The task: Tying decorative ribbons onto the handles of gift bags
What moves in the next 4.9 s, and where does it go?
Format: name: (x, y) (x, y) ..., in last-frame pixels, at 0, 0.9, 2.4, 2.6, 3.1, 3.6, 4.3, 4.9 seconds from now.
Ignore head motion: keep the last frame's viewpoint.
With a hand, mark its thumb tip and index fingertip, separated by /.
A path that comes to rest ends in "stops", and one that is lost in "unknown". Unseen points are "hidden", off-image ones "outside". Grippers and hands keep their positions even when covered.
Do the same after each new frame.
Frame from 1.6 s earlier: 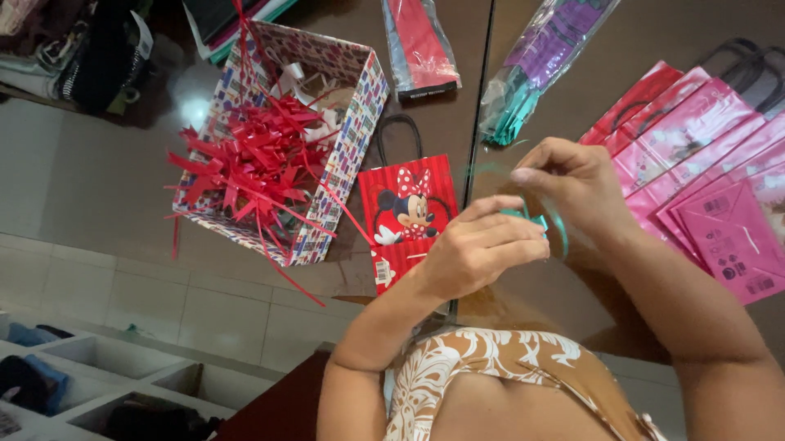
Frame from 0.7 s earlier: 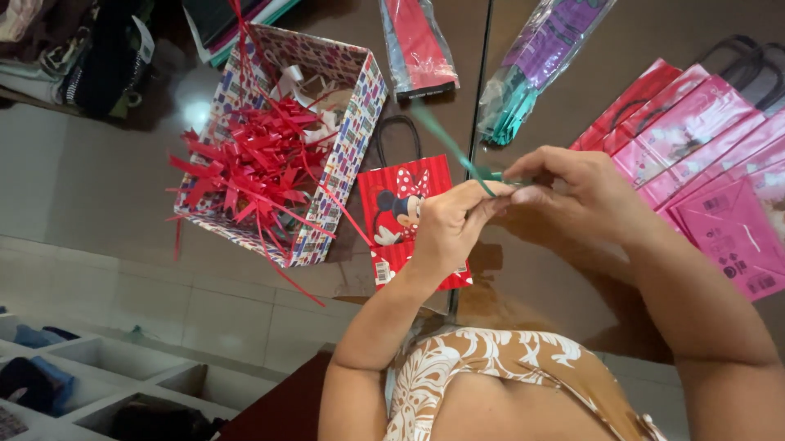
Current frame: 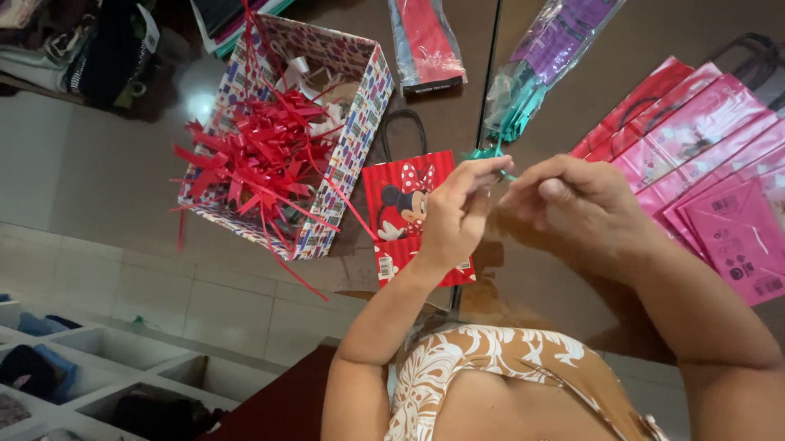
teal pull-bow ribbon: (488, 157) (494, 160) (512, 183) (512, 188) (512, 181) (508, 207) (506, 194) (509, 215)
left hand: (484, 187)/(508, 160) (498, 187)/(499, 177) (503, 183)/(509, 184) (502, 184)/(510, 186) (512, 188)/(511, 184) (506, 200)/(503, 201) (499, 203)/(501, 196) (505, 222)/(505, 219)
right hand: (536, 183)/(510, 189) (521, 179)/(523, 174) (526, 184)/(520, 187) (529, 189)/(523, 193) (524, 188)/(520, 193) (515, 214)/(512, 212) (517, 198)/(520, 206) (515, 200)/(515, 208)

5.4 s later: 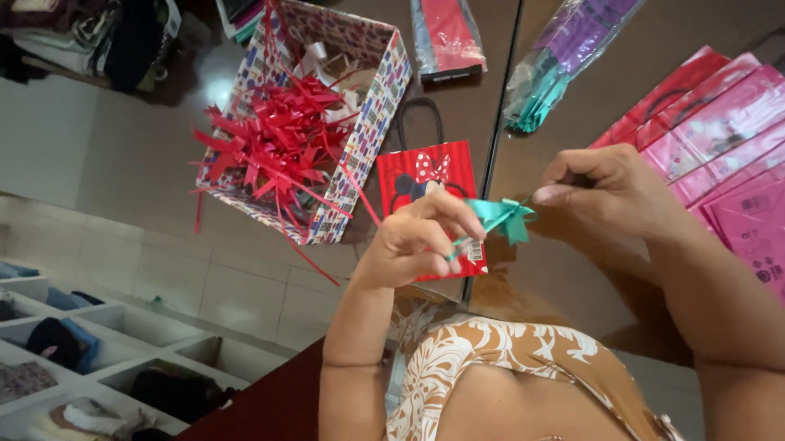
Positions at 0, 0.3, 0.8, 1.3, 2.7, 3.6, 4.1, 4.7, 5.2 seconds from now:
teal pull-bow ribbon: (508, 217) (516, 203) (491, 198) hidden (288, 67) stops
teal pull-bow ribbon: hidden hidden hidden hidden (539, 142) (550, 207) (501, 221) (545, 218) (546, 268)
left hand: (446, 266)/(450, 267) (449, 265)/(446, 265) (436, 237)/(444, 255) (279, 23)/(260, 7) (534, 152)/(538, 133) (532, 215)/(519, 177) (521, 203)/(513, 169) (535, 223)/(541, 206) (528, 265)/(556, 258)
right hand: (533, 198)/(544, 203) (547, 184)/(559, 187) (536, 163)/(552, 170) (539, 136)/(540, 116) (542, 145)/(548, 142) (552, 173)/(575, 157) (533, 172)/(542, 163) (537, 189)/(536, 181) (742, 27)/(740, 63)

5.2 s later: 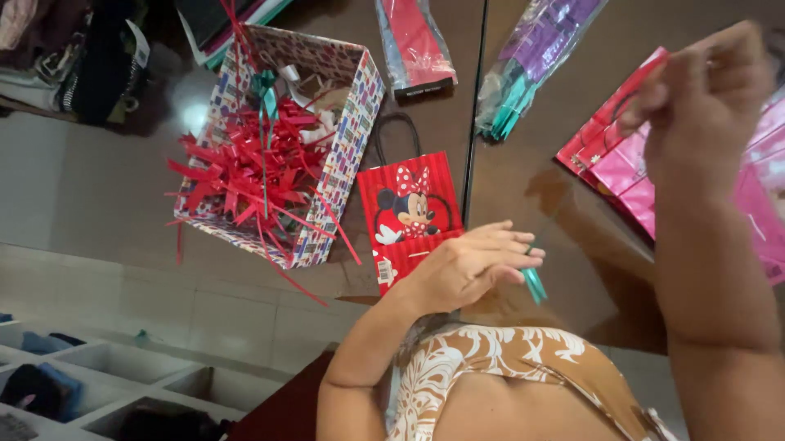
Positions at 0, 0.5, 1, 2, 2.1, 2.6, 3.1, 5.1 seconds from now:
teal pull-bow ribbon: (530, 272) (516, 228) (510, 224) (499, 199) (490, 198) (479, 203) (487, 206) (526, 260)
left hand: (513, 270)/(539, 261) (496, 224)/(503, 217) (504, 216)/(484, 210) (503, 212)/(486, 199) (488, 209)/(474, 200) (483, 217)/(470, 216) (496, 227)/(474, 221) (512, 251)/(525, 248)
right hand: (687, 34)/(689, 67) (494, 195)/(512, 207) (497, 222)/(511, 209) (528, 207)/(534, 194) (535, 212)/(537, 198) (565, 208)/(556, 205) (567, 188)/(573, 175) (706, 55)/(700, 64)

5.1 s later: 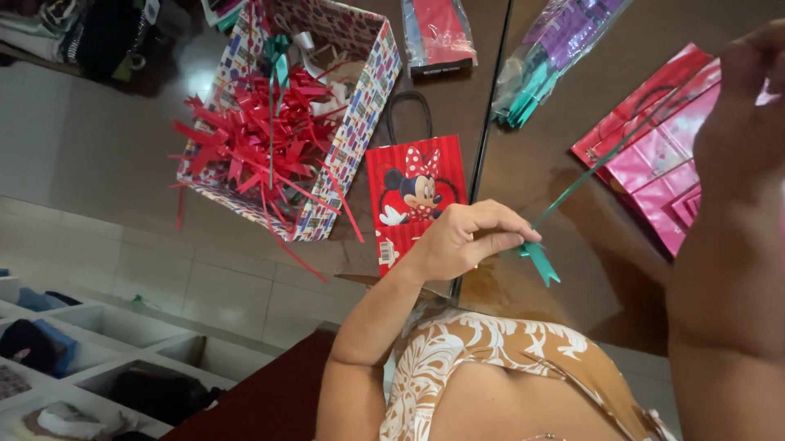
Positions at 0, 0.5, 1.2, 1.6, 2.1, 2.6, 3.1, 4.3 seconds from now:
teal pull-bow ribbon: (534, 250) (523, 247) (502, 187) (528, 194) (515, 192) (533, 196) (533, 195) (511, 201)
left hand: (521, 239)/(535, 237) (527, 239)/(524, 206) (483, 194)/(487, 191) (517, 207)/(520, 205) (501, 183)/(501, 179) (520, 193)/(519, 191) (519, 197)/(522, 196) (502, 202)/(510, 192)
right hand: (743, 51)/(736, 60) (719, 58)/(732, 75) (610, 128)/(615, 130) (517, 194)/(516, 186) (518, 194)/(508, 179) (519, 177)/(528, 183) (522, 171)/(518, 168) (517, 192)/(516, 165)

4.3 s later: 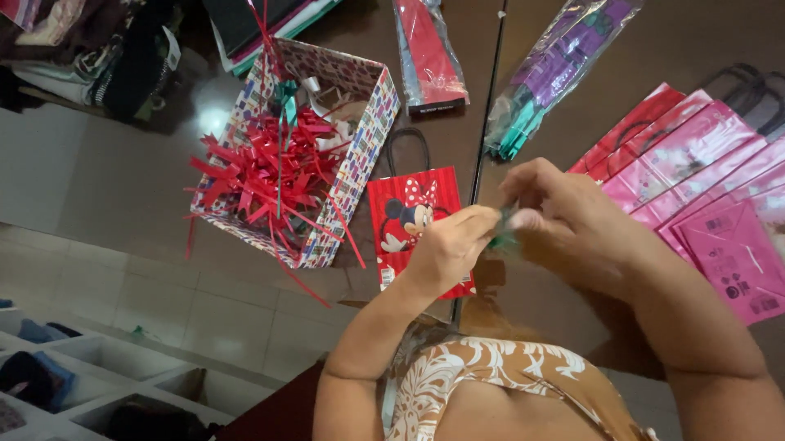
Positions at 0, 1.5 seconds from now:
teal pull-bow ribbon: (504, 230) (498, 199)
left hand: (497, 231)/(504, 222) (475, 204)/(495, 171)
right hand: (508, 222)/(507, 196) (499, 208)/(498, 204)

